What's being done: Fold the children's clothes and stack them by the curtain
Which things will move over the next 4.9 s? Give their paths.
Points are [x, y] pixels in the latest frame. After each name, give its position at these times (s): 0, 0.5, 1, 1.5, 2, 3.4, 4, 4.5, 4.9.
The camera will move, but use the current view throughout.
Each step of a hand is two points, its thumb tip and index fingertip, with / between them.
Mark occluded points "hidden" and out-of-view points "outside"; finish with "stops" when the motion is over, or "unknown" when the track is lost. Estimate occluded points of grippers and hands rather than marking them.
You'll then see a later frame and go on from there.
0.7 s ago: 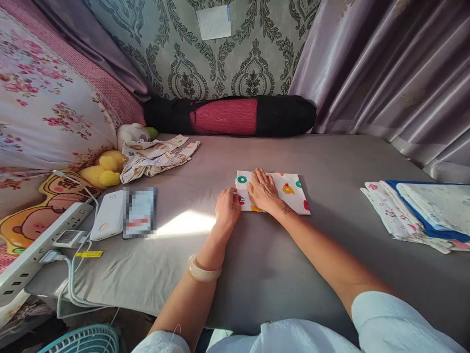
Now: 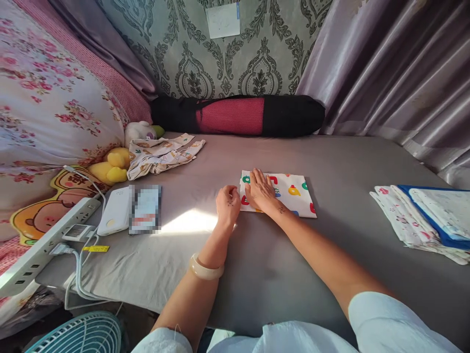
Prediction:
left hand: [234, 190]/[238, 189] [230, 189]/[234, 188] [229, 189]/[232, 187] [230, 189]/[233, 187] [237, 192]/[243, 187] [262, 206]/[257, 192] [265, 209]/[257, 192] [265, 209]/[257, 193] [246, 204]/[240, 191]
right hand: [248, 184]/[251, 173] [245, 185]/[249, 173] [236, 183]/[241, 173] [236, 192]/[240, 180] [248, 186]/[249, 174] [267, 189]/[267, 178] [275, 188]/[278, 177] [286, 185]/[291, 176] [287, 185]/[291, 177]

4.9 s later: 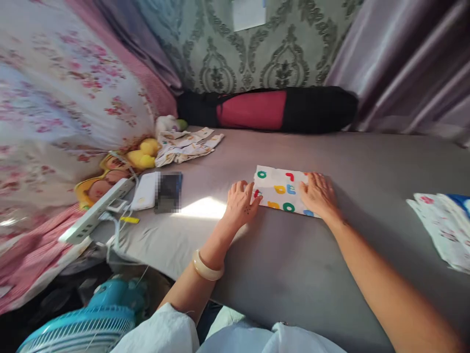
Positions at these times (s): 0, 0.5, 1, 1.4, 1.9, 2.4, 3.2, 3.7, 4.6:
left hand: [257, 198]/[252, 185] [178, 201]/[170, 197] [184, 196]/[175, 194] [255, 195]/[254, 187] [265, 198]/[264, 188] [261, 200]/[259, 189] [261, 200]/[261, 190] [264, 193]/[265, 191] [266, 173]/[267, 170]
right hand: [302, 183]/[308, 175] [301, 182]/[307, 174] [301, 182]/[307, 174] [300, 182]/[305, 175] [304, 183]/[308, 175] [297, 188]/[303, 177] [277, 189]/[284, 178] [270, 184]/[271, 174] [304, 176]/[302, 176]

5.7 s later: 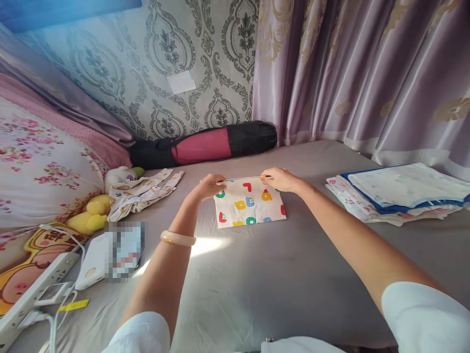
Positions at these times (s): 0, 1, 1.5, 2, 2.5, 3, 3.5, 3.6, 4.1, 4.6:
left hand: [225, 187]/[227, 186] [224, 210]/[234, 206] [222, 228]/[234, 220] [246, 201]/[243, 195] [248, 204]/[245, 196] [245, 206]/[238, 196] [247, 205]/[235, 196] [247, 206]/[235, 197] [247, 206]/[232, 197] [241, 204]/[228, 196]
right hand: [264, 182]/[259, 180] [275, 200]/[260, 198] [281, 216]/[261, 213] [253, 200]/[249, 192] [253, 204]/[249, 194] [245, 197]/[241, 189] [251, 193]/[254, 184] [252, 194]/[254, 185] [258, 191]/[262, 182] [263, 193]/[267, 185]

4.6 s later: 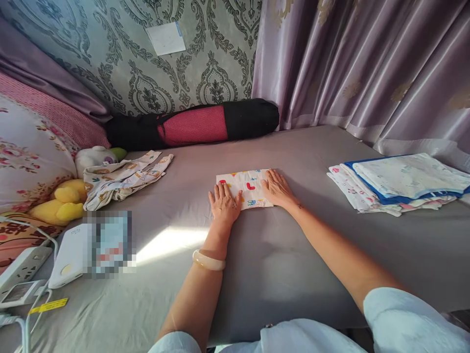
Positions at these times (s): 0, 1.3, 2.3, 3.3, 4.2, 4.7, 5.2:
left hand: [239, 192]/[225, 183] [210, 186]/[213, 184] [202, 190]/[202, 184] [200, 190]/[199, 186] [202, 190]/[200, 185] [221, 185]/[223, 181] [234, 193]/[235, 186]
right hand: [263, 181]/[267, 172] [237, 185]/[241, 174] [229, 185]/[233, 174] [214, 187]/[217, 176] [218, 193]/[221, 182] [233, 184]/[233, 174] [239, 184]/[240, 174]

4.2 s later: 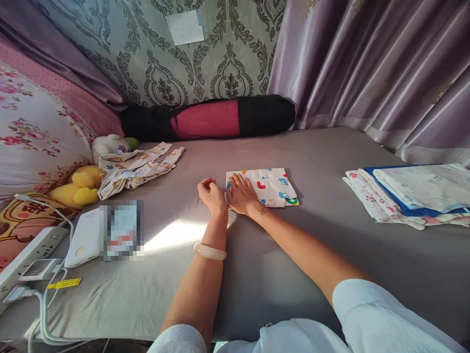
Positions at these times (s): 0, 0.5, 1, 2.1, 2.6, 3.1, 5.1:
white child's garment with colorful letter print: [260, 188] [260, 188] [260, 188] [260, 188] [260, 188] [260, 188] [324, 186]
left hand: [212, 185]/[210, 180] [232, 182]/[234, 178] [244, 190]/[245, 183] [251, 191]/[241, 181] [252, 189]/[247, 179] [250, 191]/[248, 184] [291, 173]/[282, 175]
right hand: [228, 189]/[231, 178] [243, 181]/[244, 171] [250, 182]/[250, 172] [271, 179]/[274, 170] [262, 187]/[263, 174] [257, 192]/[255, 180] unknown

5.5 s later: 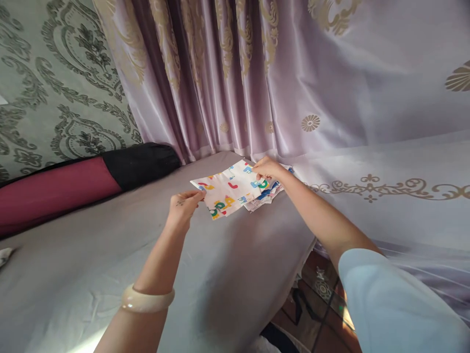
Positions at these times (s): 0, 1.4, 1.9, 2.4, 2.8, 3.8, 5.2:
white child's garment with colorful letter print: [230, 188] [262, 177] [259, 176] [259, 176] [259, 176] [259, 176] hidden
left hand: [207, 192]/[205, 195] [246, 186]/[245, 191] [192, 227]/[189, 229] unknown
right hand: [250, 174]/[252, 175] [276, 168]/[277, 167] [268, 162]/[267, 161] [268, 163]/[267, 163] [244, 174]/[252, 167] [223, 203]/[218, 189] [156, 251]/[157, 238]

